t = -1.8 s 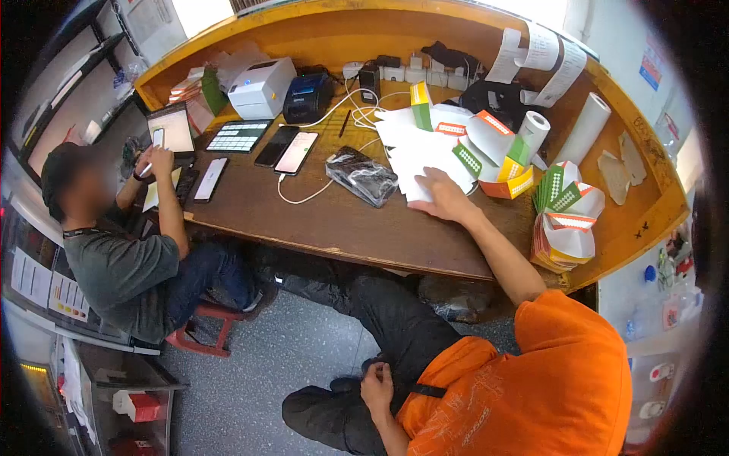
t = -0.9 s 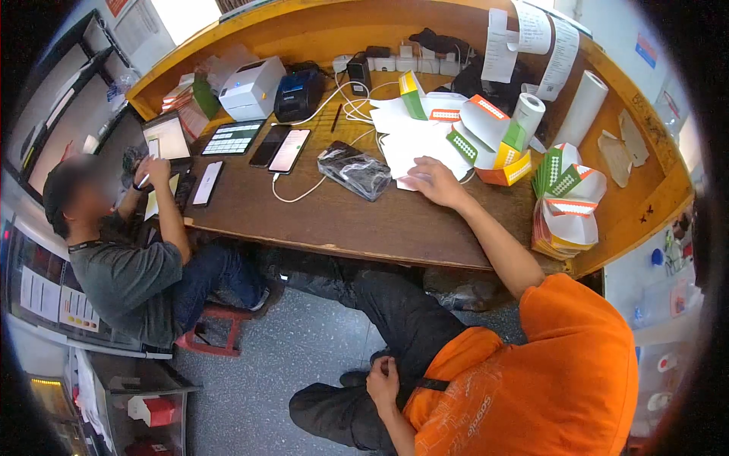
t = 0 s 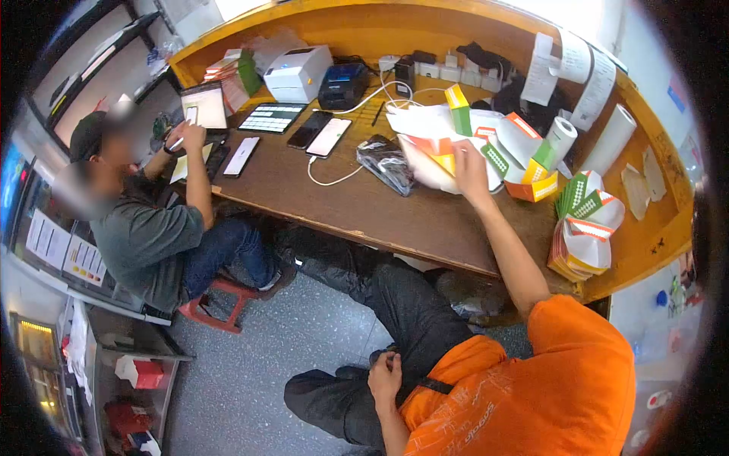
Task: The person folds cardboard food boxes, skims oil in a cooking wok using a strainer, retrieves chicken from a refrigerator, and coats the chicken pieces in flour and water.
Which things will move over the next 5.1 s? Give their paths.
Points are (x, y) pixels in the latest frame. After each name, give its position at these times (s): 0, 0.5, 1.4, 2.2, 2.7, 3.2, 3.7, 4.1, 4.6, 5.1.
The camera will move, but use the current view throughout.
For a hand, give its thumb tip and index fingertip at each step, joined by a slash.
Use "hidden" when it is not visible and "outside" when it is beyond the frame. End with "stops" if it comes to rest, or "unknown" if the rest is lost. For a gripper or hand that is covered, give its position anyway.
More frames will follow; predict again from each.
printed cardboard food box blank: (428, 146) (416, 130) (334, 324) (323, 328) (323, 339) (325, 337) (327, 339) (333, 336) stops
left hand: (398, 353)/(393, 353) (389, 352)/(384, 348) (358, 348)/(338, 359) (353, 349)/(345, 344) (361, 336)/(362, 340) (364, 332)/(366, 334) (362, 334)/(364, 333) (360, 335)/(362, 332) (360, 336)/(361, 331) (355, 328)/(361, 320)
right hand: (456, 146)/(455, 146) (448, 193)/(436, 191) (375, 308)/(374, 306) (356, 331)/(354, 326) stops

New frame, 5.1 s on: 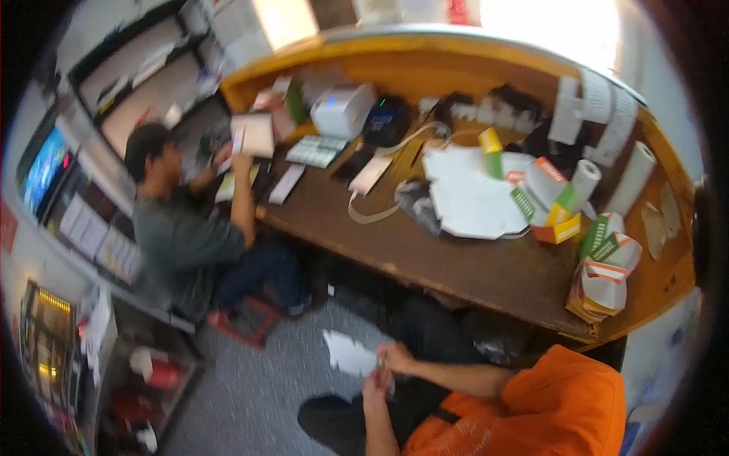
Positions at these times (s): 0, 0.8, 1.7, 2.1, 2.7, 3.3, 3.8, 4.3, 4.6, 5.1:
printed cardboard food box blank: (358, 359) (353, 363) (347, 362) (345, 363) (334, 360) (342, 372) (352, 363) (348, 368) (359, 355) (370, 359)

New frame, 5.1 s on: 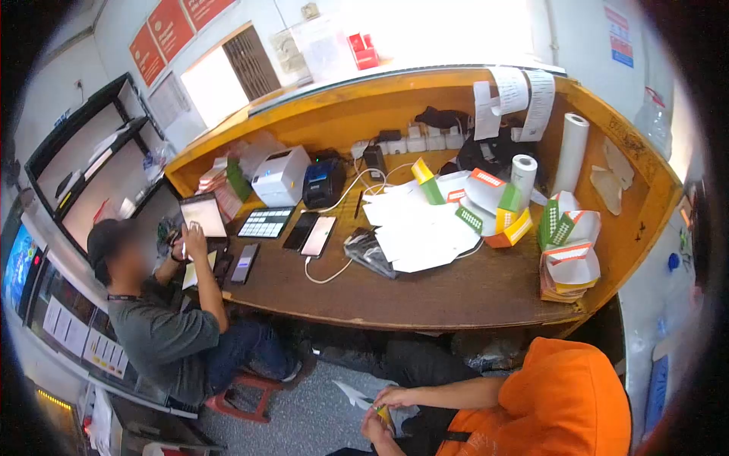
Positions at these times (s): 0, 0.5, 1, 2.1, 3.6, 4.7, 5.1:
printed cardboard food box blank: (369, 406) (359, 409) (351, 398) (370, 401) (377, 394) (359, 419) (356, 418)
left hand: (378, 412)/(374, 405) (375, 409)/(376, 402) (379, 409)/(374, 400) (379, 406)/(366, 402) (390, 405)/(388, 406) (361, 410)/(362, 411) (369, 408)/(365, 407)
right hand: (376, 405)/(376, 408) (374, 405)/(374, 404) (367, 404)/(366, 397) (265, 329)/(267, 326) (289, 353)/(290, 347) (374, 403)/(375, 398) (373, 403)/(377, 400)

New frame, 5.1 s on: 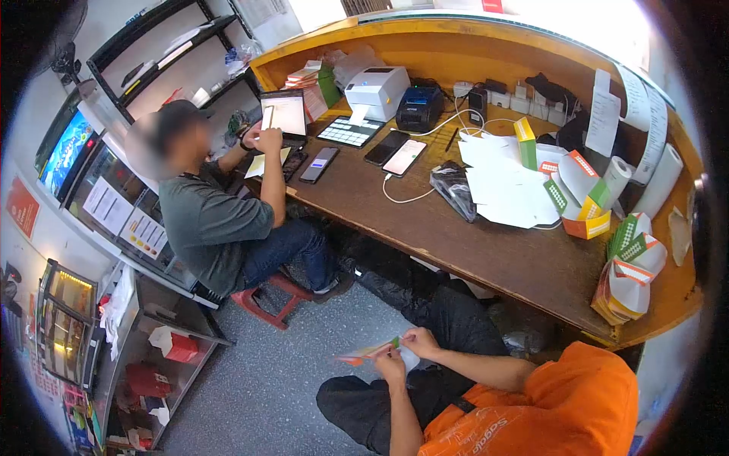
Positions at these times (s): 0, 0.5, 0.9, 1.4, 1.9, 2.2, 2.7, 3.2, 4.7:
printed cardboard food box blank: (378, 351) (381, 355) (381, 352) (381, 353) (378, 350) (387, 363) (384, 349) (393, 357) (403, 342)
left hand: (394, 345)/(390, 344) (396, 342)/(396, 337) (405, 345)/(404, 340) (406, 345)/(407, 343) (399, 346)/(400, 341) (380, 351)/(383, 348) (356, 354)/(365, 342) (395, 339)/(391, 340) (405, 342)/(408, 336)
right hand: (401, 342)/(405, 340) (403, 338)/(408, 336) (407, 339)/(409, 339) (410, 343)/(410, 342) (405, 352)/(399, 342) (401, 355)/(391, 343) (410, 339)/(397, 326) (414, 335)/(404, 324) (413, 339)/(412, 338)

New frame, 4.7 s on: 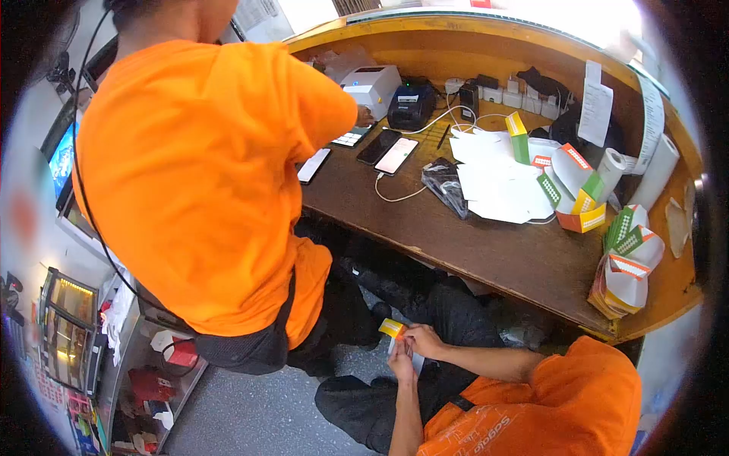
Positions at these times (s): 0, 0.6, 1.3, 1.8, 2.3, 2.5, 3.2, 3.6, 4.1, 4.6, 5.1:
printed cardboard food box blank: (399, 340) (383, 351) (410, 364) (412, 367) (414, 359) (415, 355) (412, 354) (409, 344) (395, 337) (438, 312) (496, 151)
left hand: (401, 340)/(405, 334) (405, 339)/(402, 334) (403, 355)/(399, 347) (413, 362)/(414, 356) (415, 362)/(414, 356) (418, 359)/(416, 353) (411, 357)/(409, 354) (412, 358)/(409, 351) (404, 354)/(402, 349) (442, 296)/(435, 280) (362, 316)/(364, 299)
right hand: (409, 337)/(408, 336) (407, 339)/(404, 337) (409, 353)/(410, 353) (427, 366)/(427, 364) (429, 360)/(422, 345) (430, 357)/(423, 341) (424, 359)/(420, 338) (421, 363)/(417, 335) (417, 356)/(412, 314) (444, 282)/(439, 245) (520, 121)/(523, 114)

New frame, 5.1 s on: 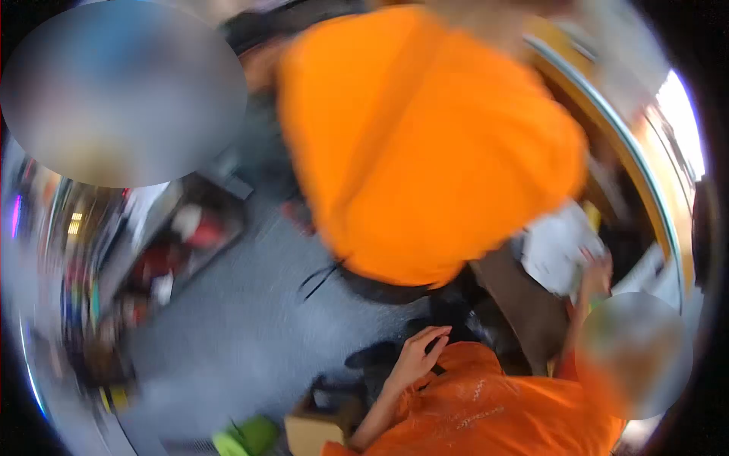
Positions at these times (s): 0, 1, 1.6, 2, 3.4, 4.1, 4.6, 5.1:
tan woven plastic stool: (321, 424) (233, 438) (227, 437) hidden hidden hidden hidden hidden
left hand: (447, 339)/(451, 327) (255, 422)/(258, 422) (250, 414)/(253, 412) (187, 430)/(189, 429) outside outside outside outside
right hand: (591, 244)/(597, 239) (304, 334)/(310, 335) (170, 321)/(173, 319) (162, 372)/(165, 371) outside outside outside unknown

